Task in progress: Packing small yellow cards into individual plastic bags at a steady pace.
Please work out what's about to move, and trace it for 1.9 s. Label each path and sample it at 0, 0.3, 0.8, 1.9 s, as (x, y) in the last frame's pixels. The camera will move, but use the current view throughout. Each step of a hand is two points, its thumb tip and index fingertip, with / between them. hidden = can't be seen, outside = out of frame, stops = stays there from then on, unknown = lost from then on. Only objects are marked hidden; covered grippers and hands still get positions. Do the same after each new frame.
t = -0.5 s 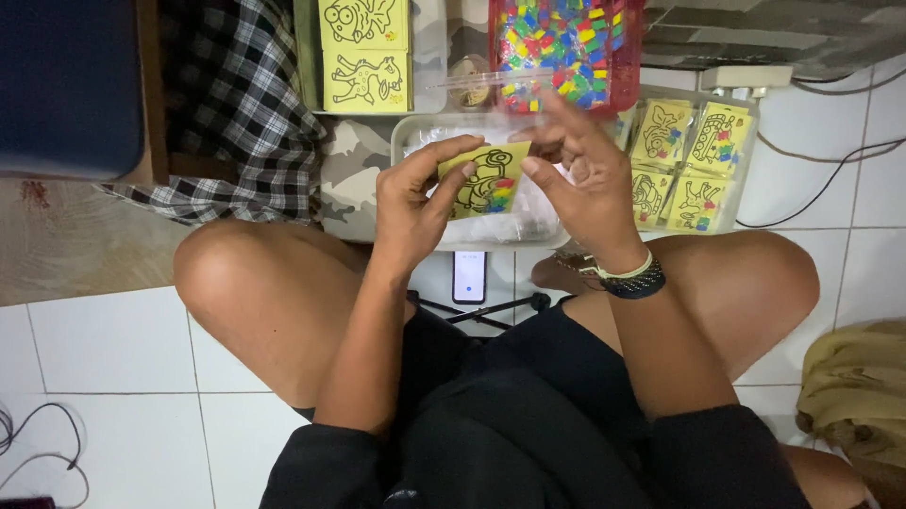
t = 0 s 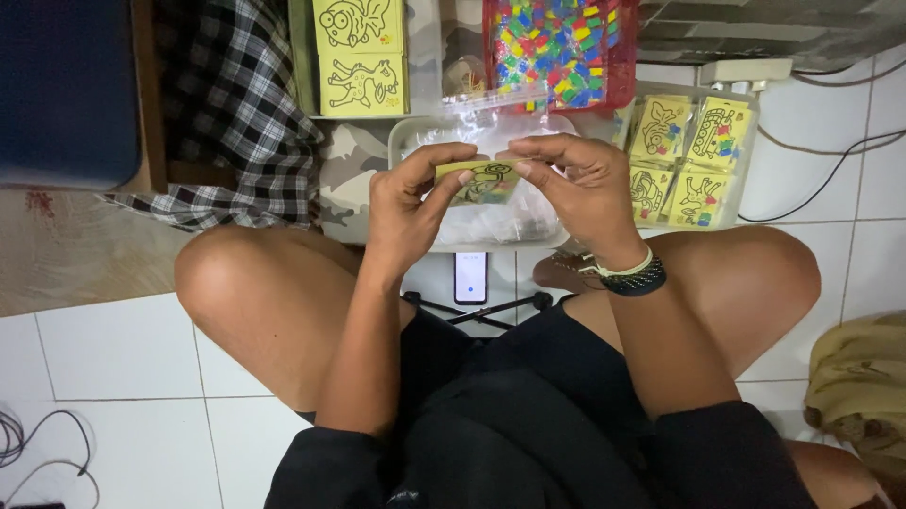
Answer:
left hand: (466, 171)/(474, 150) (462, 175)/(465, 154) (456, 167)/(463, 156) (451, 165)/(451, 156)

